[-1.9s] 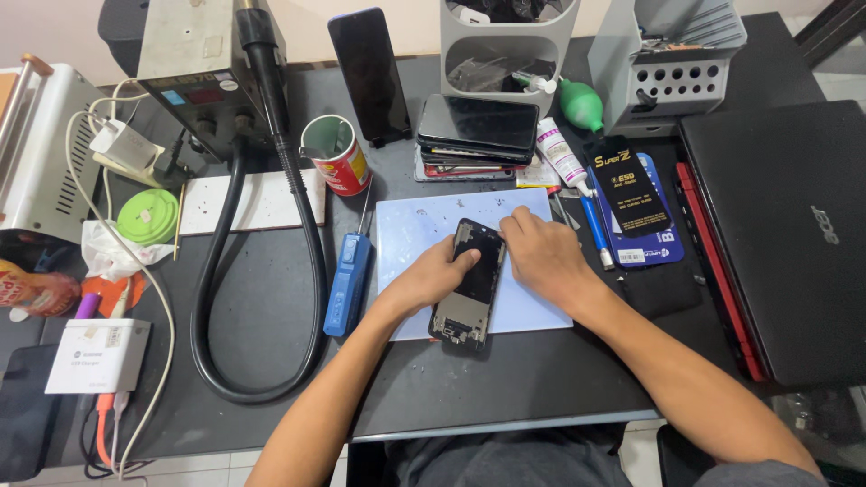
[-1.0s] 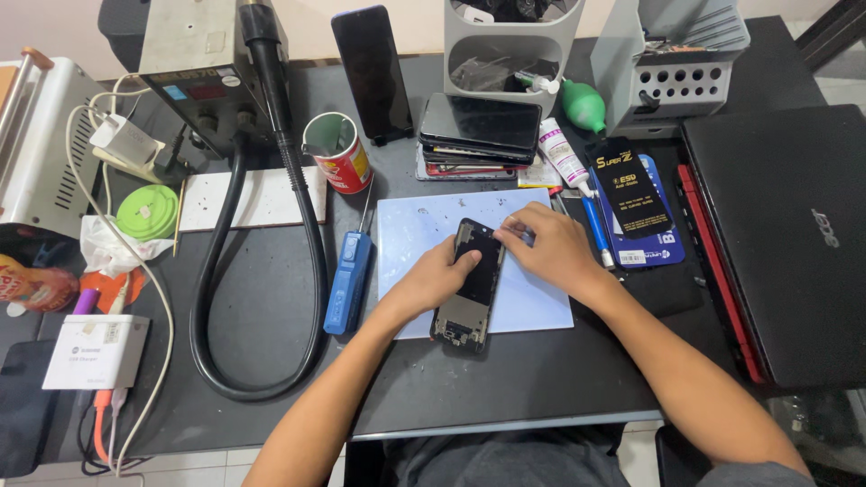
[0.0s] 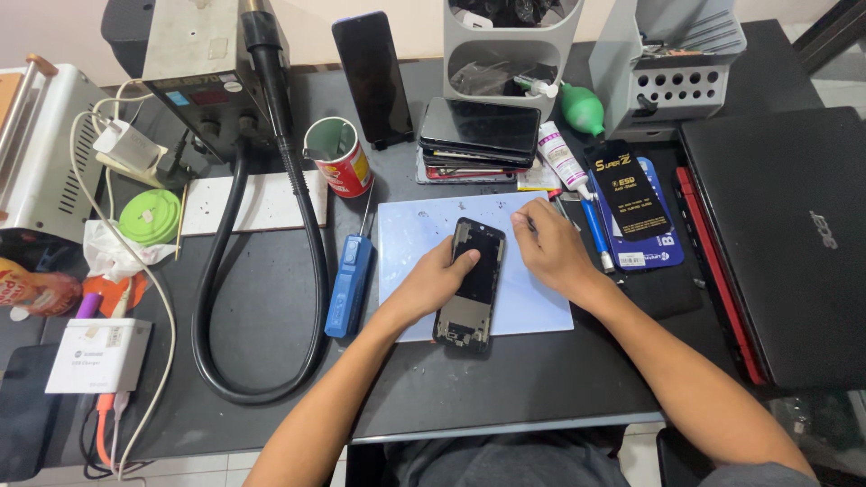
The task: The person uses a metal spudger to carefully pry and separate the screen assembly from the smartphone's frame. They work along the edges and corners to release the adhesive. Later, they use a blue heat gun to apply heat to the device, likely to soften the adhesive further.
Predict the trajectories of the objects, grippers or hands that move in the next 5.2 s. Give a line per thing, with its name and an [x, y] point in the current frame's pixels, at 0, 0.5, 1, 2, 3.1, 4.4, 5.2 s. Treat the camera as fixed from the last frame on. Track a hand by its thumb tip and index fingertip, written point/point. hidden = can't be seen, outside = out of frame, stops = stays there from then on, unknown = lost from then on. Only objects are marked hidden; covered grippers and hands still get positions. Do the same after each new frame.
black smartphone frame: [470, 283] [473, 282] [474, 285] [498, 248] [484, 256] [494, 266] [496, 267]
left hand: [479, 249]/[477, 248] [480, 251]/[476, 246] [482, 257]/[477, 251] [471, 248]/[479, 235] [470, 277]/[488, 251] [479, 286]/[493, 259] [480, 287]/[493, 260]
right hand: [510, 213]/[517, 218] [503, 225]/[504, 223] [503, 232]/[505, 224] [515, 229]/[507, 220] [534, 230]/[528, 208] [531, 247]/[528, 231] [532, 249]/[530, 232]

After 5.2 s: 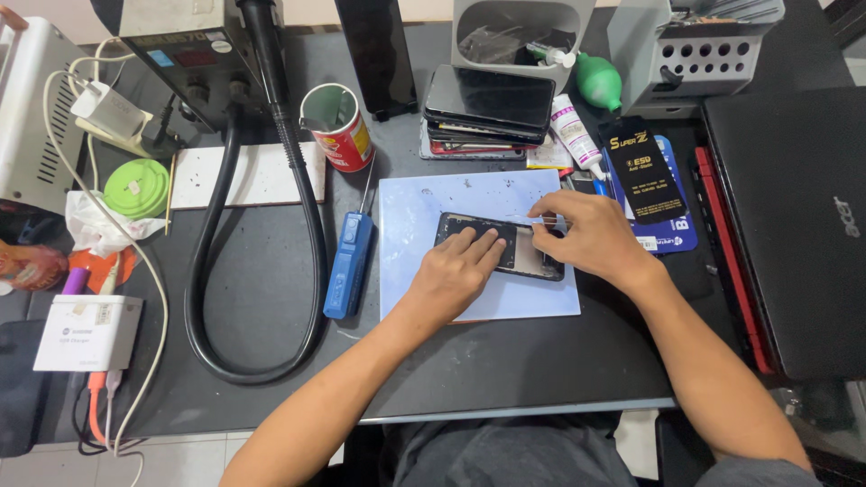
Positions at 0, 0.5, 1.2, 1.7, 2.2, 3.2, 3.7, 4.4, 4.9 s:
black smartphone frame: [499, 248] [498, 246] [500, 245] [499, 245] [501, 249] [495, 246] [483, 237] [508, 258] [511, 261]
thin metal spudger: [541, 221] [524, 226] [539, 226] [512, 225] [502, 221] [557, 220] [557, 183] [534, 207] [538, 214]
left hand: [482, 268]/[496, 240] [482, 266]/[496, 239] [482, 267]/[497, 241] [484, 266]/[497, 240] [486, 266]/[498, 244] [479, 263]/[493, 240] [469, 255]/[482, 229] [486, 273]/[510, 250] [493, 284]/[517, 260]
right hand: [537, 229]/[535, 211] [520, 235]/[520, 225] [536, 235]/[537, 222] [504, 229]/[502, 219] [495, 226]/[491, 218] [551, 230]/[553, 218] [552, 200]/[550, 169] [511, 214]/[512, 199] [519, 211]/[518, 214]

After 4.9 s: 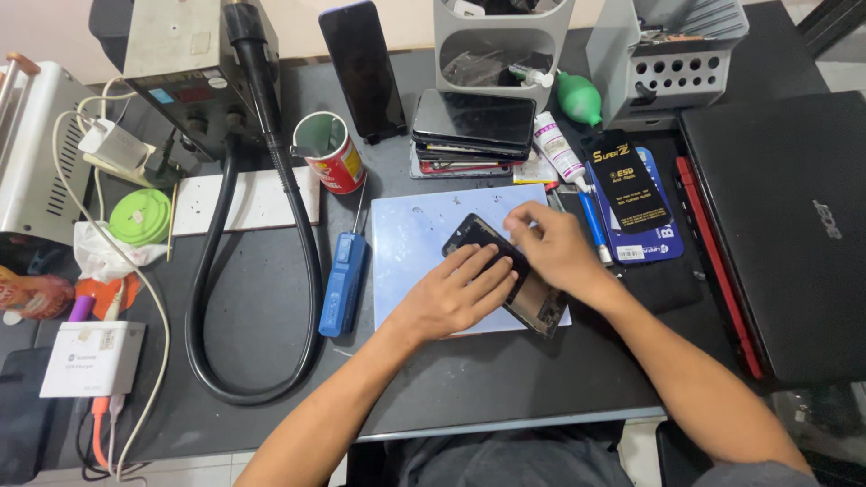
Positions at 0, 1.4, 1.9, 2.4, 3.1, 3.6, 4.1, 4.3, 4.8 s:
black smartphone frame: [505, 275] [476, 249] [483, 255] [484, 255] [483, 254] [483, 256] [483, 254] [475, 242] [473, 228]
thin metal spudger: [530, 227] [539, 218] [534, 232] [535, 233] [538, 230] [539, 229] [546, 220] [552, 220] [553, 210]
left hand: [488, 298]/[510, 273] [461, 271]/[480, 242] [465, 280]/[486, 249] [465, 279]/[486, 248] [465, 279]/[485, 248] [465, 278]/[485, 248] [469, 277]/[487, 249] [464, 265]/[481, 238] [453, 239]/[413, 169]
right hand: [512, 225]/[512, 228] [526, 228]/[522, 210] [524, 244]/[519, 225] [520, 242]/[520, 230] [521, 237]/[526, 224] [521, 236]/[525, 222] [522, 231]/[532, 217] [525, 229]/[526, 229] [526, 211]/[518, 219]

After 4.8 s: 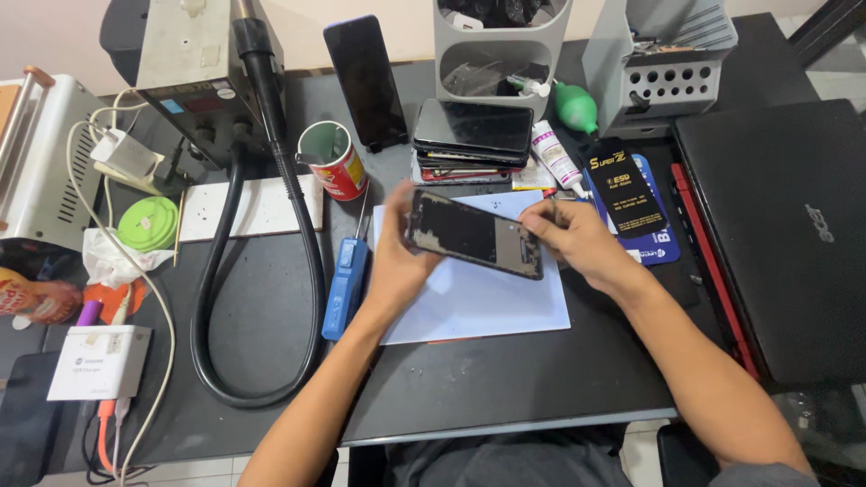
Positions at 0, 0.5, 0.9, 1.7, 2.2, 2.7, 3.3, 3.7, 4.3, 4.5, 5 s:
black smartphone frame: [474, 234] [486, 300] [486, 290] [507, 292] stops
thin metal spudger: [552, 216] [531, 229] [544, 217] [508, 246] [514, 248] [510, 250] [511, 248] [514, 248] [510, 249] [508, 247] [516, 241]
left hand: [454, 245]/[415, 177] [479, 298]/[487, 274] [469, 283]/[479, 267] [481, 295]/[493, 272] stops
right hand: [526, 218]/[518, 225] [501, 233]/[497, 242] [514, 223]/[523, 209] [504, 249]/[505, 240] [508, 249]/[508, 240] [507, 253]/[506, 245] [506, 253]/[507, 244] [506, 250]/[508, 244] [505, 252]/[506, 244] [505, 251]/[508, 244] [504, 244]/[508, 237]

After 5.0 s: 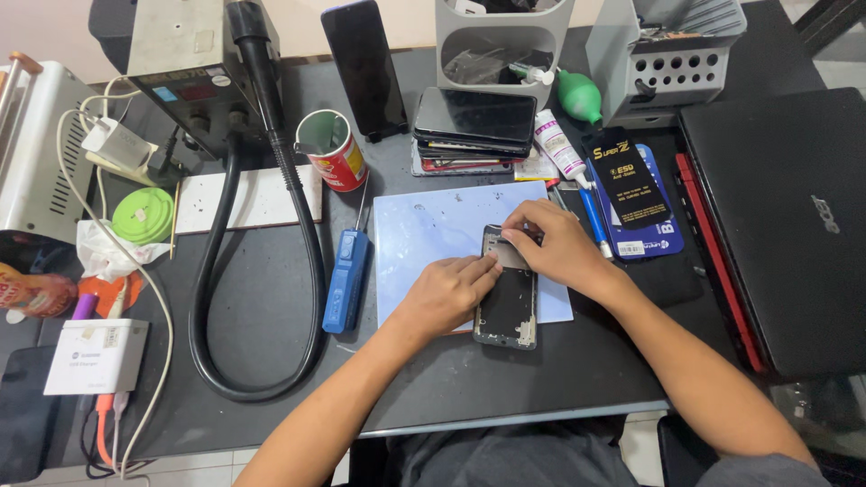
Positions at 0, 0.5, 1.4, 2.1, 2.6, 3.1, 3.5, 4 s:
thin metal spudger: [517, 233] [520, 226] [526, 222] [557, 223] [559, 222] [555, 221] [539, 223] [535, 221]
left hand: [482, 291]/[494, 266] [482, 292]/[494, 269] [485, 285]/[492, 270] [479, 286]/[484, 273] [478, 291]/[488, 272] [478, 289]/[486, 275] stops
right hand: [505, 235]/[509, 228] [506, 232]/[509, 224] [516, 227]/[521, 222] [541, 230]/[547, 225] [542, 229]/[546, 223] [538, 229]/[541, 224] [523, 230]/[528, 224] [521, 228]/[526, 221]

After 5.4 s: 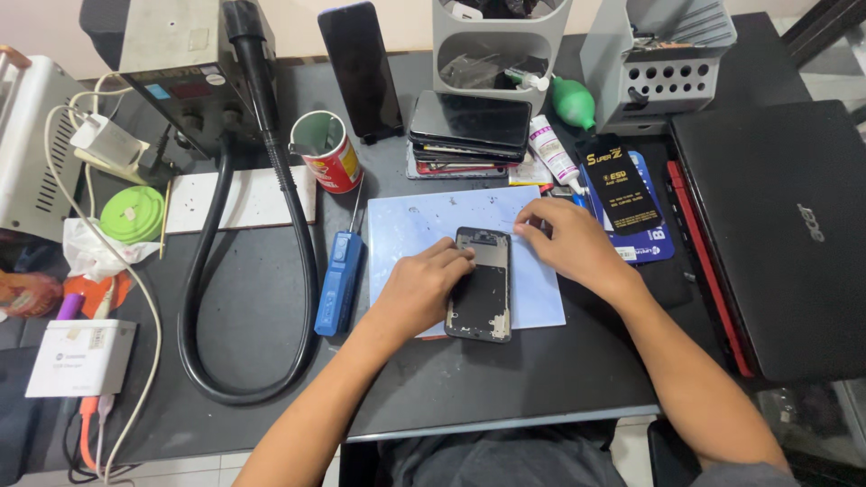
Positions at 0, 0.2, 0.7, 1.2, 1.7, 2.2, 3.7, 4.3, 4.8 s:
black smartphone frame: [479, 284] [479, 280] [492, 285] [485, 290] [490, 284] [499, 283] stops
thin metal spudger: [534, 223] [538, 216] [532, 217] [536, 213] [542, 209] [531, 218] [479, 238] stops
left hand: [451, 283]/[465, 269] [452, 282]/[462, 269] [470, 280]/[477, 270] [466, 284]/[483, 263] [466, 281]/[485, 258] [468, 286]/[489, 261] [469, 290]/[483, 257] [473, 287]/[478, 271] [474, 285]/[477, 275]
right hand: [519, 233]/[522, 225] [520, 219]/[522, 211] [501, 218]/[507, 225] [508, 212]/[504, 211] [510, 196]/[507, 210] [507, 220]/[506, 208] [484, 243]/[481, 231] stops

